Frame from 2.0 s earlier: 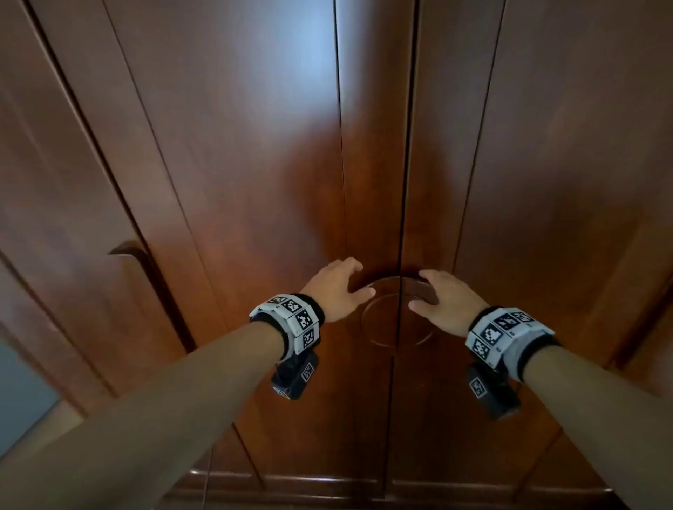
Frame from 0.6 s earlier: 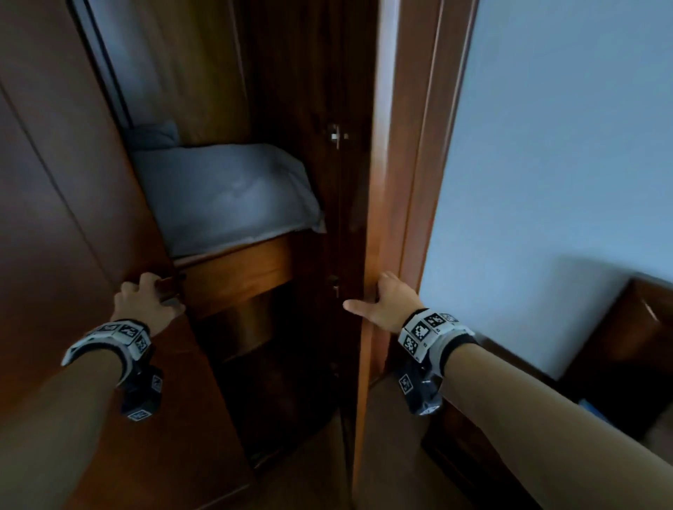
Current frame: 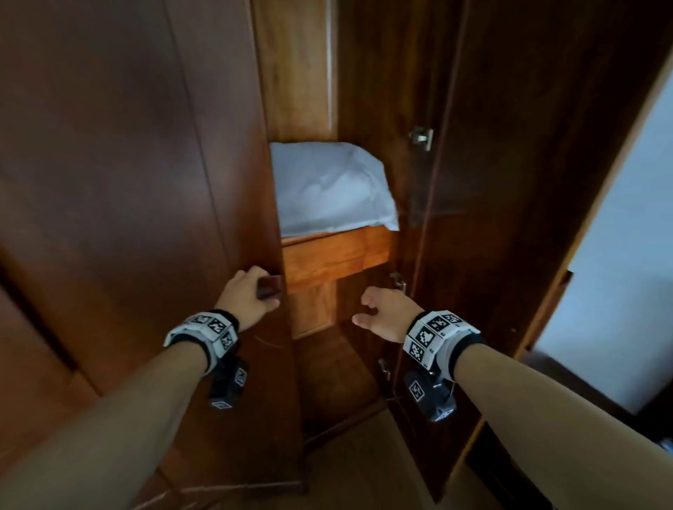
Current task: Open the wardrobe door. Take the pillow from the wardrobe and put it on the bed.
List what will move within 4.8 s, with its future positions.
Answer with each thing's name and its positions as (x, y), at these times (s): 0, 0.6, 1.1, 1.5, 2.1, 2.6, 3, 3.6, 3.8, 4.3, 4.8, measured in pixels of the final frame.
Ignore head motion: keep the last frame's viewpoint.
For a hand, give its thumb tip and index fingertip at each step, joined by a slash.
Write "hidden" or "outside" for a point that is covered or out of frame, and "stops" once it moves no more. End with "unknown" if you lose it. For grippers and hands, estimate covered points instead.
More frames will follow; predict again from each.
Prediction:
left wooden wardrobe door: (163, 231) (111, 293) outside outside outside hidden hidden hidden hidden hidden hidden
light grey pillow: (321, 189) (321, 189) (321, 189) (321, 189) (321, 189) (299, 186) (300, 186) (313, 194) (325, 232) (387, 396) outside
left hand: (277, 304)/(268, 284) (201, 432)/(159, 416) outside (9, 461)/outside (225, 213)/(213, 219) (267, 205)/(254, 171) (272, 207)/(258, 187) (275, 196)/(272, 197) (289, 224)/(286, 225) (336, 357)/(336, 348) outside/(534, 499)
right hand: (355, 318)/(364, 304) (155, 428)/(156, 410) outside (167, 372)/(142, 362) (285, 220)/(283, 200) (326, 198)/(332, 170) (321, 200)/(325, 186) (348, 209)/(350, 205) (365, 254)/(368, 248) (430, 429)/(436, 432) outside

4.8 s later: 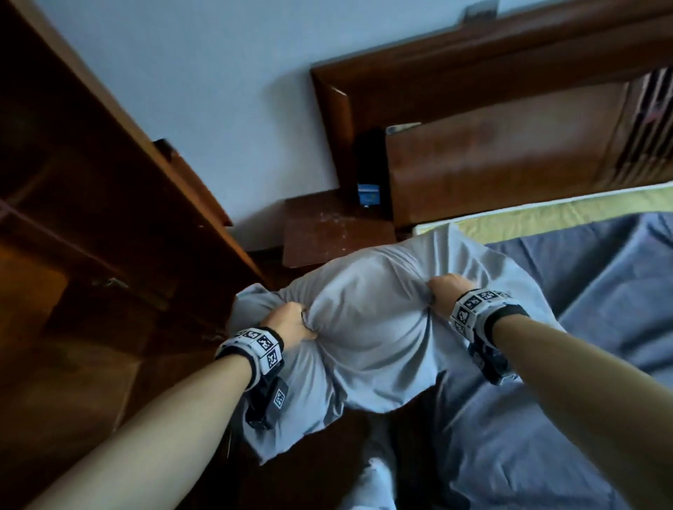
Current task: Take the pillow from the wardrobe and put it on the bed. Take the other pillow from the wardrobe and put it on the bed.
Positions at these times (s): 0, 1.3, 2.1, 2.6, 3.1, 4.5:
light grey pillow: (373, 326) (670, 194) outside outside stops
left hand: (319, 337)/(308, 333) (624, 188)/(616, 188) (634, 230)/(635, 212) (604, 220)/(600, 214) (507, 168)/(501, 171) (138, 348)/(145, 351)
right hand: (430, 297)/(433, 298) outside outside (670, 212)/outside (568, 170)/(588, 175) (137, 315)/(162, 314)

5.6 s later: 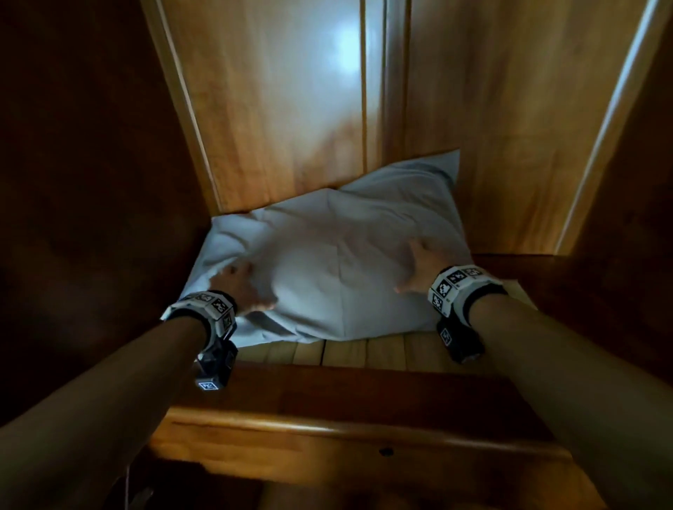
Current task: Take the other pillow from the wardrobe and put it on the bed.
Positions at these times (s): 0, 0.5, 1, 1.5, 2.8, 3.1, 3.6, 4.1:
grey pillow: (336, 263) (327, 254) (314, 271) outside hidden hidden hidden hidden
left hand: (278, 306)/(252, 261) (285, 294)/(269, 270) (276, 290)/(269, 283) (355, 483)/(356, 446) unknown
right hand: (395, 291)/(412, 240) (379, 285)/(377, 273) (392, 283)/(392, 293) outside unknown

